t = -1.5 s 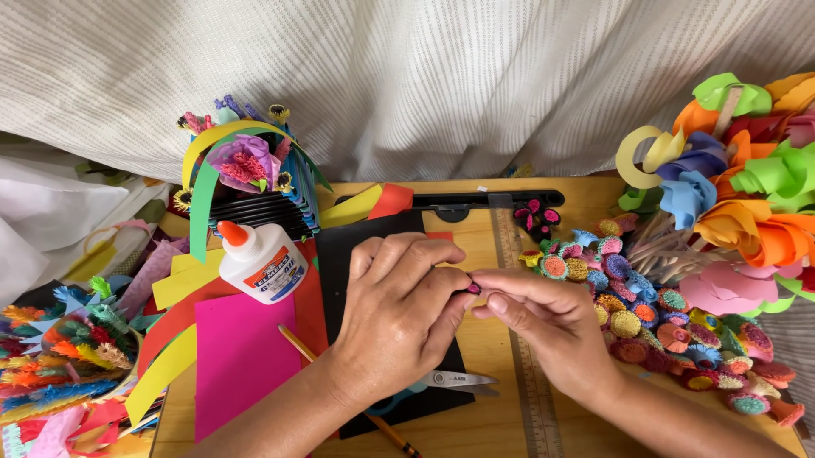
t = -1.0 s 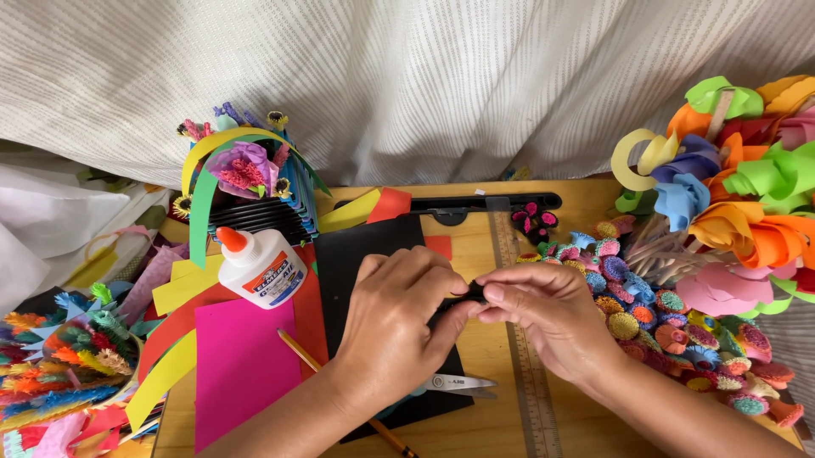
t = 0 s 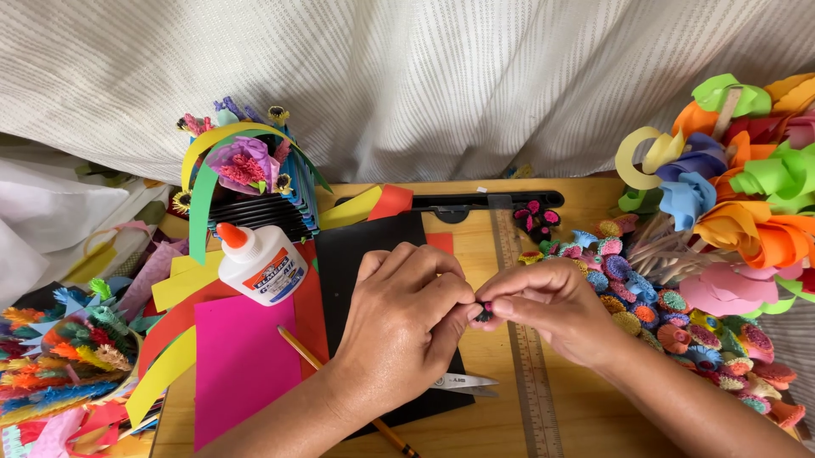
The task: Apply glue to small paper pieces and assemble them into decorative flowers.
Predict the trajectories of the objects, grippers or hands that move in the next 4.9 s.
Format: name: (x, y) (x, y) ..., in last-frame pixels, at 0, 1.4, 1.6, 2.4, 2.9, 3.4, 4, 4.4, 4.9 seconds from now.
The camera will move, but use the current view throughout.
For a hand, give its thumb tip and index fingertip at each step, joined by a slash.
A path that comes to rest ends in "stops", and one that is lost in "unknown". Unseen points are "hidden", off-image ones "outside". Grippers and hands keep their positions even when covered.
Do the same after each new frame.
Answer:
small black and pink fringed paper flower: (484, 312) (472, 287) (479, 292) (477, 297) (481, 316) (490, 322) (478, 300) (475, 293) (474, 300)
left hand: (472, 297)/(464, 306) (470, 286)/(465, 281) (479, 298)/(474, 292) (458, 293)/(463, 301) (470, 299)/(466, 310) (483, 312)/(483, 297) (473, 300)/(473, 295) (474, 297)/(471, 290) (463, 293)/(465, 300)
right hand: (495, 307)/(479, 295) (495, 300)/(478, 277) (491, 303)/(486, 288) (491, 297)/(483, 282) (490, 309)/(480, 299) (496, 319)/(484, 313) (488, 298)/(489, 291) (487, 299)/(485, 288) (487, 295)/(478, 283)

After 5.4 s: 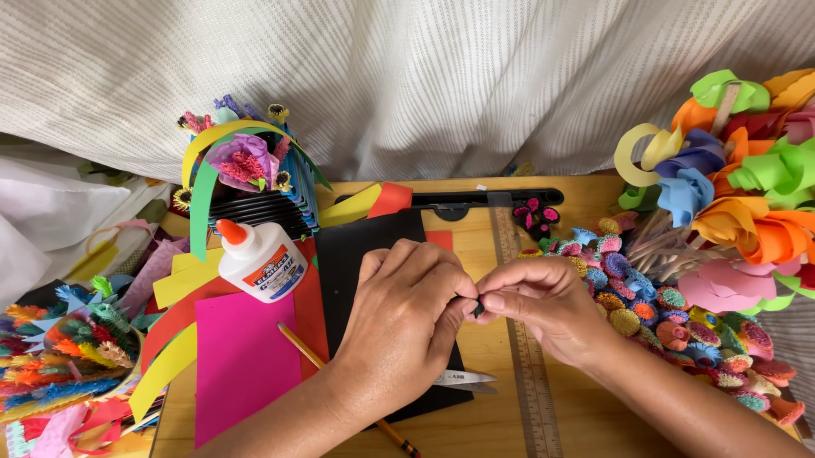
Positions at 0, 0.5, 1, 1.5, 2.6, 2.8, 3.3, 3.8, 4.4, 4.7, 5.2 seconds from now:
small black and pink fringed paper flower: (478, 307) (483, 302) (482, 298) (478, 296) (484, 311) (484, 308) (485, 292) (484, 292) (483, 291) (485, 292) (488, 296)
left hand: (470, 296)/(468, 300) (467, 299)/(467, 298) (468, 297)/(466, 297) (467, 295)/(460, 282) (471, 299)/(487, 302) (467, 296)/(486, 299) (461, 290)/(487, 292) (458, 290)/(488, 292) (461, 292)/(485, 288) (463, 291)/(487, 291) (474, 294)/(489, 293)
right hand: (490, 304)/(481, 291) (487, 323)/(479, 290) (484, 311)/(473, 293) (483, 307)/(471, 288) (491, 318)/(482, 266) (494, 317)/(488, 271) (498, 306)/(499, 302) (493, 308)/(498, 302) (500, 306)/(497, 297) (499, 306)/(499, 286) (504, 297)/(496, 282)

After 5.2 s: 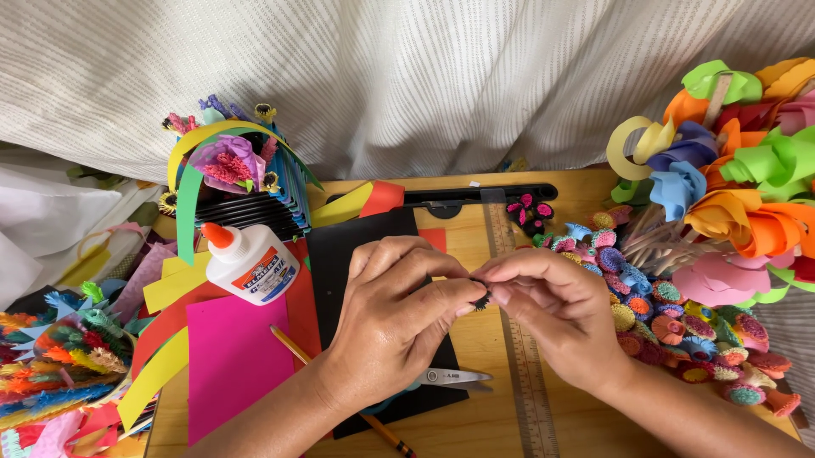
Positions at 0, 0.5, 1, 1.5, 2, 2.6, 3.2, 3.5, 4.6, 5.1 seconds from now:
small black and pink fringed paper flower: (479, 294) (475, 295) (468, 291) (469, 291) (472, 290) (473, 303) (478, 306) (472, 295) (469, 280) (470, 286)
left hand: (464, 292)/(480, 291) (475, 297)/(471, 285) (476, 299)/(458, 280) (484, 301)/(458, 294) (469, 302)/(456, 301) (461, 298)/(455, 303) (464, 296)/(487, 281) (463, 291)/(466, 290) (465, 288)/(449, 290) (460, 284)/(447, 294)
right hand: (496, 294)/(488, 279) (495, 305)/(484, 294) (485, 301)/(470, 275) (478, 299)/(473, 292) (483, 285)/(479, 277) (478, 298)/(473, 290) (485, 299)/(489, 283) (482, 286)/(466, 258) (483, 277)/(479, 263) (479, 281)/(473, 270)

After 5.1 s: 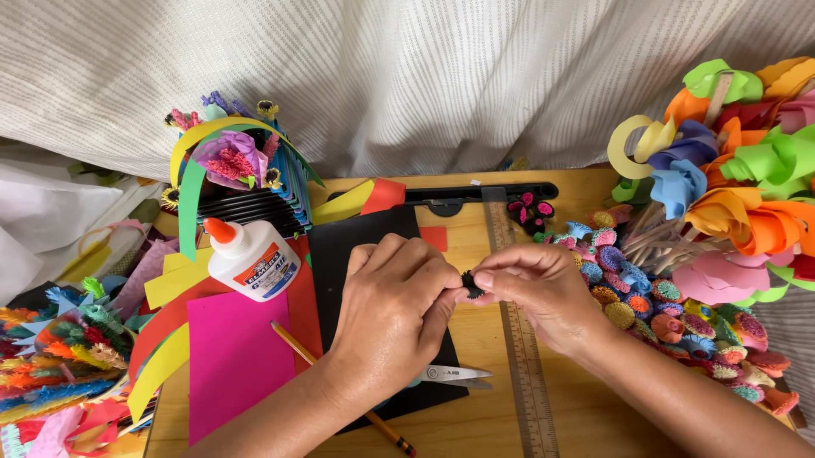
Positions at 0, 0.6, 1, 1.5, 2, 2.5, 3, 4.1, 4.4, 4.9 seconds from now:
small black and pink fringed paper flower: (471, 285) (473, 305) (473, 301) (469, 296) (455, 278) (465, 290) (470, 284) (476, 308) (476, 314) (457, 278)
left hand: (461, 283)/(448, 292) (465, 288)/(452, 295) (461, 287)/(486, 275) (457, 285)/(465, 283) (459, 275)/(443, 273) (480, 283)/(448, 290) (460, 288)/(450, 297) (467, 299)/(465, 291) (441, 306)/(482, 303) (454, 277)/(450, 277)
right hand: (480, 280)/(474, 269) (481, 296)/(471, 289) (486, 302)/(479, 286) (488, 292)/(467, 247) (480, 290)/(460, 274) (476, 293)/(474, 281) (480, 280)/(478, 273) (484, 305)/(475, 297) (484, 303)/(470, 260) (487, 283)/(463, 260)

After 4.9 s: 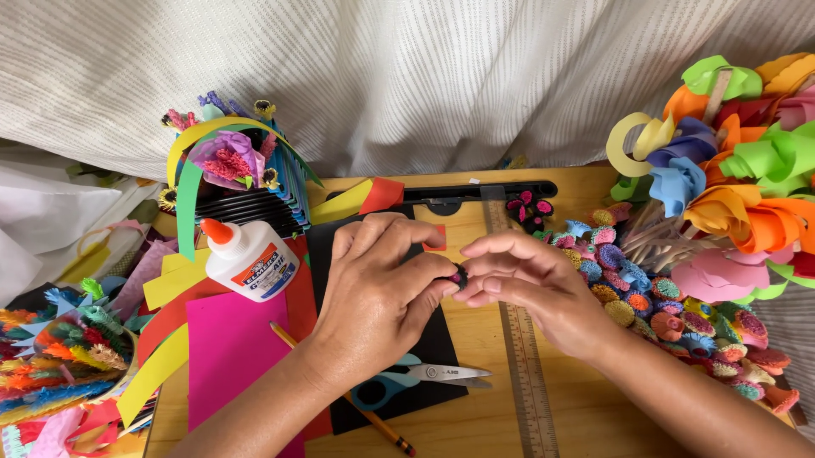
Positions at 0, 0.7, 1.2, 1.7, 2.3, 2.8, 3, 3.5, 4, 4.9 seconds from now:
small black and pink fringed paper flower: (457, 276) (465, 289) (470, 283) (470, 289) (478, 311) (481, 325) (479, 323) (458, 281) (465, 289) (473, 290)
left hand: (454, 275)/(450, 276) (479, 295)/(460, 289) (468, 294)/(456, 300) (457, 282)/(449, 295) (467, 294)/(461, 306) (456, 307)/(504, 308) (451, 308)/(485, 311) (457, 277)/(444, 274) (483, 289)/(452, 293) (461, 300)/(459, 302)
right hand: (487, 281)/(464, 258) (474, 294)/(471, 283) (482, 281)/(479, 268) (482, 285)/(476, 277) (485, 301)/(473, 297) (491, 314)/(469, 276) (484, 312)/(458, 267) (485, 283)/(462, 271) (473, 294)/(469, 283) (478, 285)/(473, 273)

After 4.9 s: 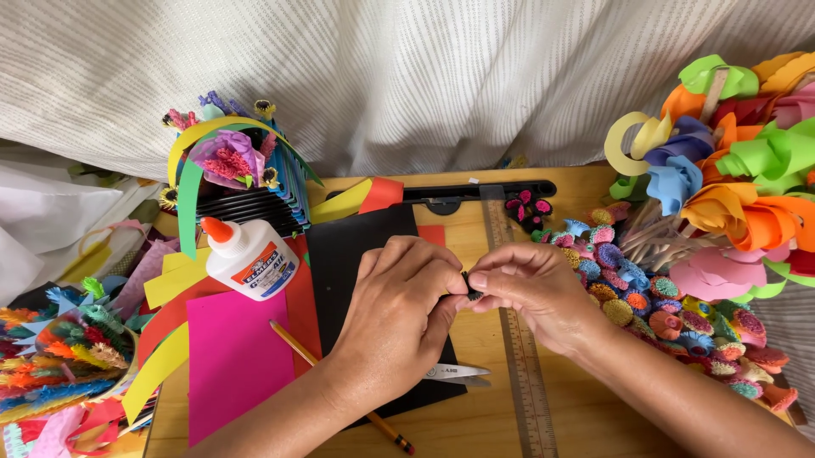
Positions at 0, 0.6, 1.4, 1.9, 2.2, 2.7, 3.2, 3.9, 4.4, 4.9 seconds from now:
small black and pink fringed paper flower: (471, 286) (471, 302) (481, 314) (457, 272) (459, 277) (464, 276) (464, 284) (470, 302) (461, 287) (450, 270)
left hand: (459, 296)/(457, 298) (461, 292)/(455, 293) (450, 304)/(496, 298) (453, 273)/(447, 270) (462, 281)/(450, 272) (466, 288)/(449, 289) (454, 294)/(449, 296) (460, 302)/(469, 284) (456, 287)/(465, 282) (452, 272)/(450, 267)
right hand: (477, 282)/(472, 271) (473, 293)/(471, 287) (487, 306)/(469, 264) (483, 277)/(457, 250) (477, 284)/(462, 267) (481, 278)/(472, 262) (474, 282)/(469, 267) (479, 306)/(472, 292) (475, 292)/(463, 249) (478, 289)/(459, 262)

